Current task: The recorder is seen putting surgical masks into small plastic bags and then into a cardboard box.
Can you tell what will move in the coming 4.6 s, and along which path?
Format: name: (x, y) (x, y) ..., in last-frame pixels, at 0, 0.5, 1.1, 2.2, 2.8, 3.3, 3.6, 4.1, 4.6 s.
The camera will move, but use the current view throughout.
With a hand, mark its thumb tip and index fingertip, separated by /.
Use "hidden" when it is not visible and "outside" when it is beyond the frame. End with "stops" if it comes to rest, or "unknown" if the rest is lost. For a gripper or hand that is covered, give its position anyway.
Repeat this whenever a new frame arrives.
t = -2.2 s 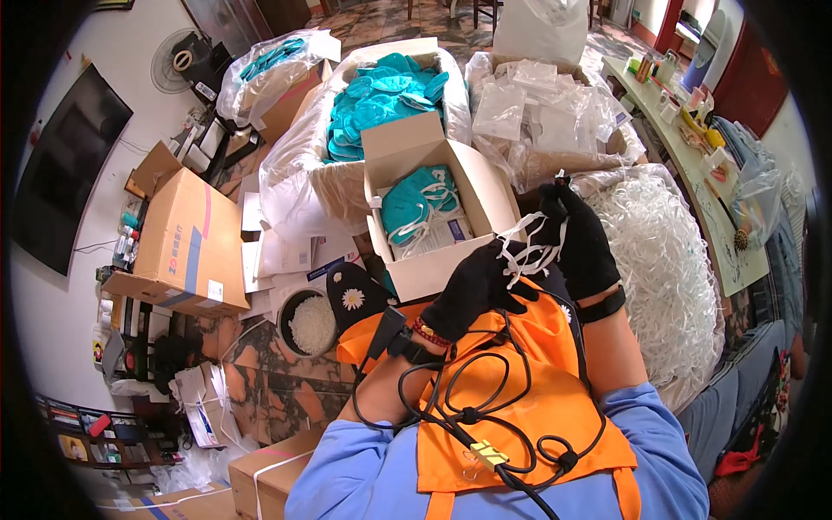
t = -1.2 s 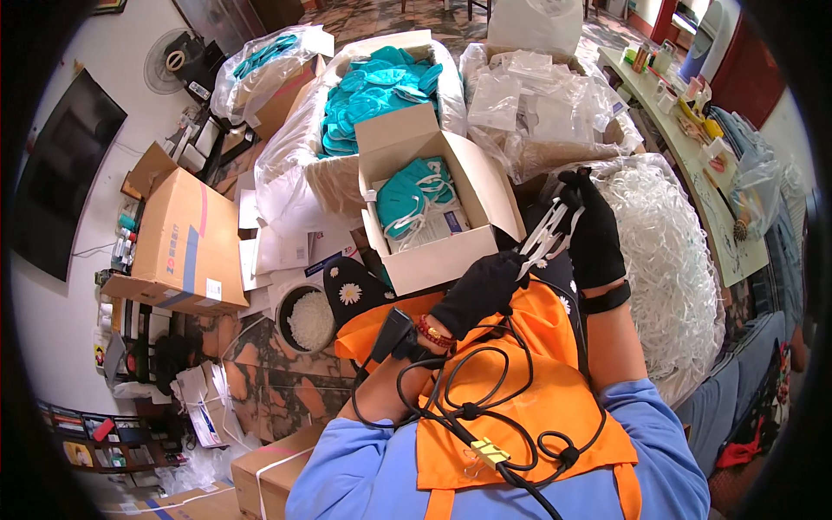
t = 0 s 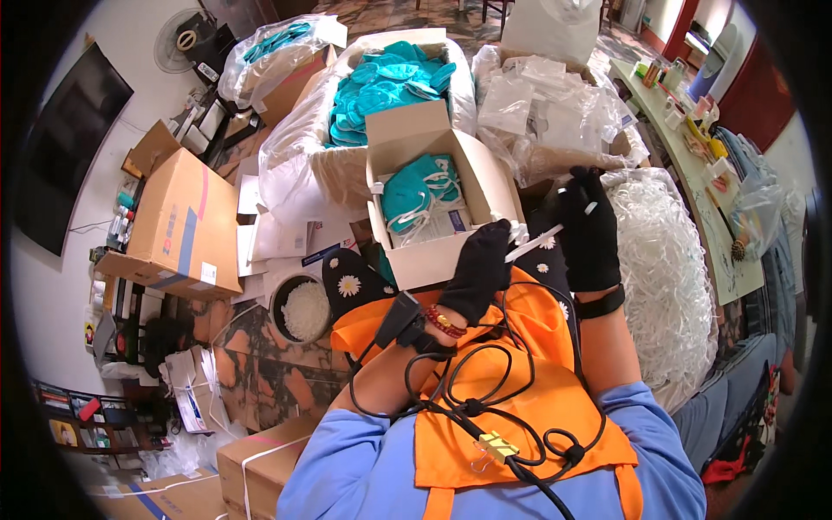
bunch of white elastic straps: (530, 242) (486, 225) (506, 259) (520, 256) (541, 251) (567, 335) (547, 361) (586, 310) (474, 252)
left hand: (511, 255)/(508, 224) (501, 265)/(511, 239) (498, 258)/(507, 240) (511, 272)/(513, 250) (531, 265)/(532, 243) (536, 339)/(530, 337) (520, 364)/(504, 369) (302, 279)/(303, 285) (295, 260)/(300, 260)
right hand: (578, 184)/(567, 172) (543, 227)/(554, 163) (510, 259)/(491, 265) (516, 256)/(507, 252) (547, 246)/(527, 234) (588, 325)/(559, 337) (571, 359)/(564, 366) (609, 263)/(601, 253) (481, 223)/(461, 226)

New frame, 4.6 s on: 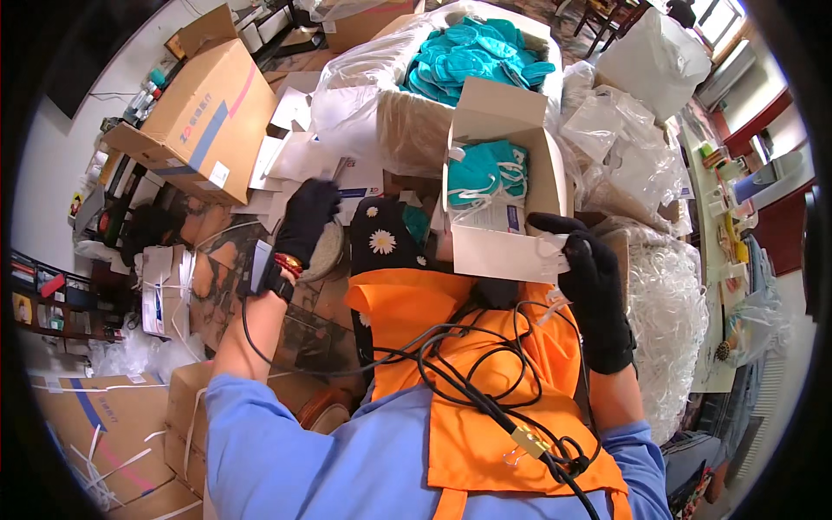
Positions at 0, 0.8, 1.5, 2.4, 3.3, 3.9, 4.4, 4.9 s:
bunch of white elastic straps: (554, 264) (536, 259) (557, 294) hidden hidden hidden hidden hidden
stack of teal face masks: (486, 172) (486, 172) (486, 172) (486, 172) (486, 172) (476, 173) (503, 174) (513, 191)
left hand: (337, 191)/(342, 193) (528, 282)/(535, 283) (515, 318)/(518, 323) (284, 237)/(278, 224) (451, 162)/(462, 147) (460, 150)/(464, 143) (499, 171)/(500, 156) (505, 193)/(513, 171)
right hand: (574, 241)/(549, 234) (544, 260)/(533, 252) (550, 293)/(539, 296) (703, 329)/(706, 307) (721, 332)/(724, 337) (626, 299)/(639, 286) (596, 303)/(605, 293) (546, 207)/(556, 192)

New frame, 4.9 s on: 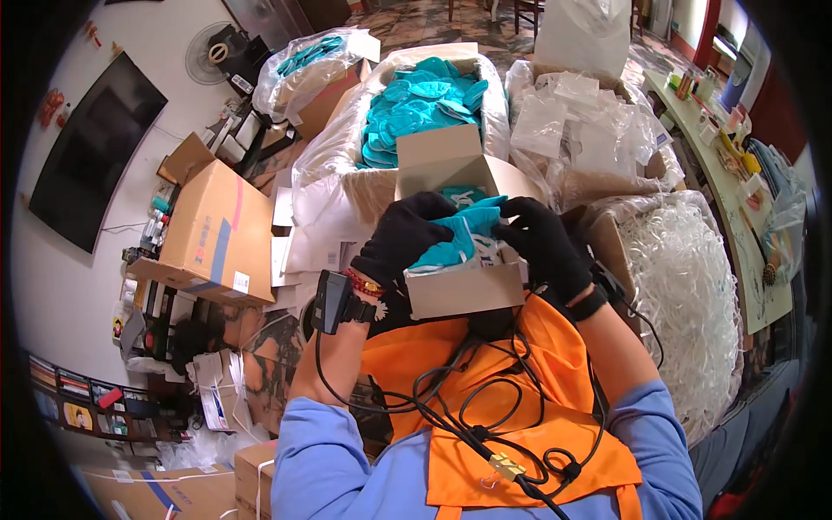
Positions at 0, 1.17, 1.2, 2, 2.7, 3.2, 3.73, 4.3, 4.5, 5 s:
stack of teal face masks: (462, 230) (464, 196) (462, 195) (417, 163) (443, 160) (459, 165) (446, 162) (445, 172) (468, 177) (472, 207)
left hand: (451, 237)/(453, 213) (476, 215)/(475, 205) (474, 213)/(473, 203) (416, 184)/(412, 164) (443, 190)/(444, 175) (447, 194)/(455, 179) (440, 201)/(451, 184) (444, 204)/(465, 194) (461, 204)/(472, 204) (481, 231)/(483, 228)
right hand: (496, 232)/(501, 214) (498, 215)/(488, 206) (491, 226)/(482, 216) (528, 210)/(531, 175) (499, 232)/(496, 229) (489, 205)/(492, 182) (505, 209)/(507, 203) (523, 202)/(520, 173) (496, 227)/(490, 217) (498, 259)/(499, 272)

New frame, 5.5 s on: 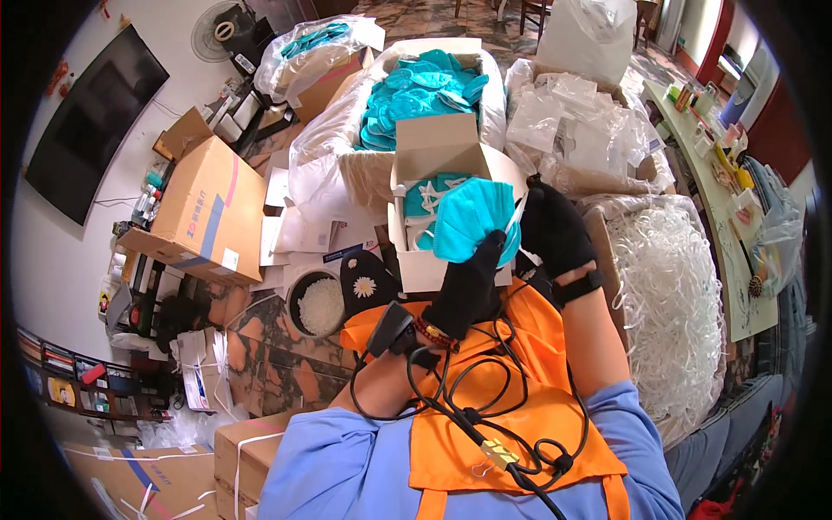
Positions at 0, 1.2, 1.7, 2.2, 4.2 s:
stack of teal face masks: (476, 220) (509, 197) (483, 189) (536, 282) (449, 67)
bunch of white elastic straps: (517, 214) (573, 202) (513, 245) (613, 226) (571, 271)
left hand: (501, 248)/(504, 239) (497, 216)/(503, 209) (484, 202)/(483, 209) (535, 289)/(530, 263) (440, 57)/(462, 71)
right hand: (525, 198)/(521, 189) (552, 205)/(548, 214) (508, 245)/(501, 249) (620, 188)/(620, 179) (568, 271)/(560, 262)

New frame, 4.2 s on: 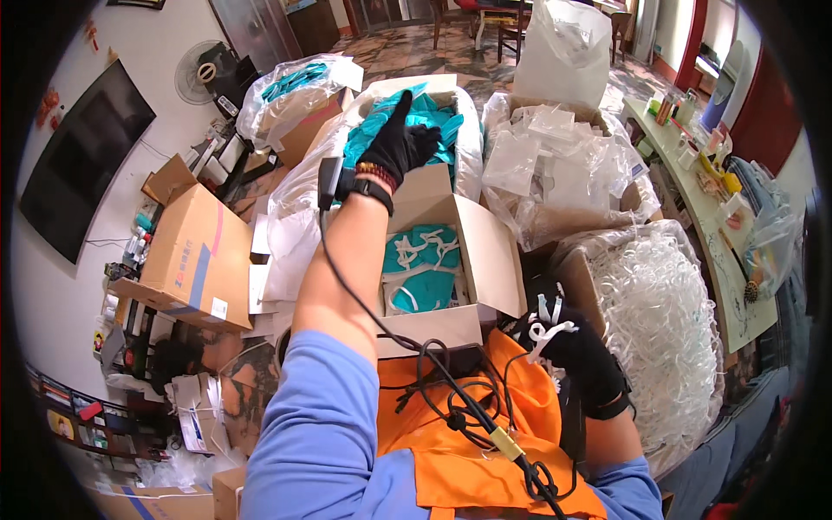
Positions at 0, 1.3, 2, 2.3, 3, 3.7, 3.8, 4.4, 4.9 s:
bunch of white elastic straps: (546, 330) (538, 298) (532, 298) (533, 300) (499, 315) (535, 317) (542, 322) (556, 441) (393, 412)
left hand: (409, 107)/(432, 120) (515, 326)/(522, 321) (516, 342)/(523, 327) (517, 352)/(518, 343) (508, 324)/(521, 335) (518, 359)/(527, 356) (518, 358)/(525, 363) (470, 481)/(471, 469) (389, 382)/(390, 377)
right hand: (542, 331)/(535, 322) (572, 263)/(551, 258) (561, 262)/(541, 255) (564, 263)/(549, 252) (618, 289)/(605, 282) (520, 325)/(507, 322) (526, 322)/(514, 322) (552, 469)/(530, 457) (642, 362)/(627, 371)

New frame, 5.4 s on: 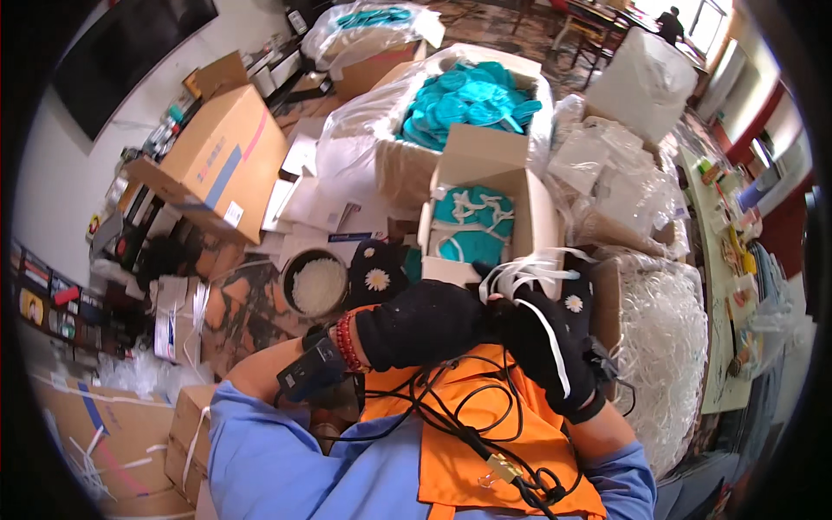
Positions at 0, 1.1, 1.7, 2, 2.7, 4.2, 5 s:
bunch of white elastic straps: (526, 277) (721, 369) hidden hidden hidden hidden hidden
stack of teal face masks: (472, 225) (472, 225) (472, 225) (472, 225) (472, 225) (508, 238) (496, 237)
left hand: (484, 336)/(474, 327) (294, 263)/(295, 256) (549, 323)/(554, 313) (552, 306)/(554, 294) (503, 282)/(504, 263) (466, 227)/(467, 212) (481, 217)/(507, 203)
right hand: (505, 309)/(504, 305) (726, 344)/(730, 346) (716, 383)/(723, 369) (699, 386)/(709, 378) (491, 296)/(491, 269) (554, 250)/(555, 244) (522, 246)/(529, 229)

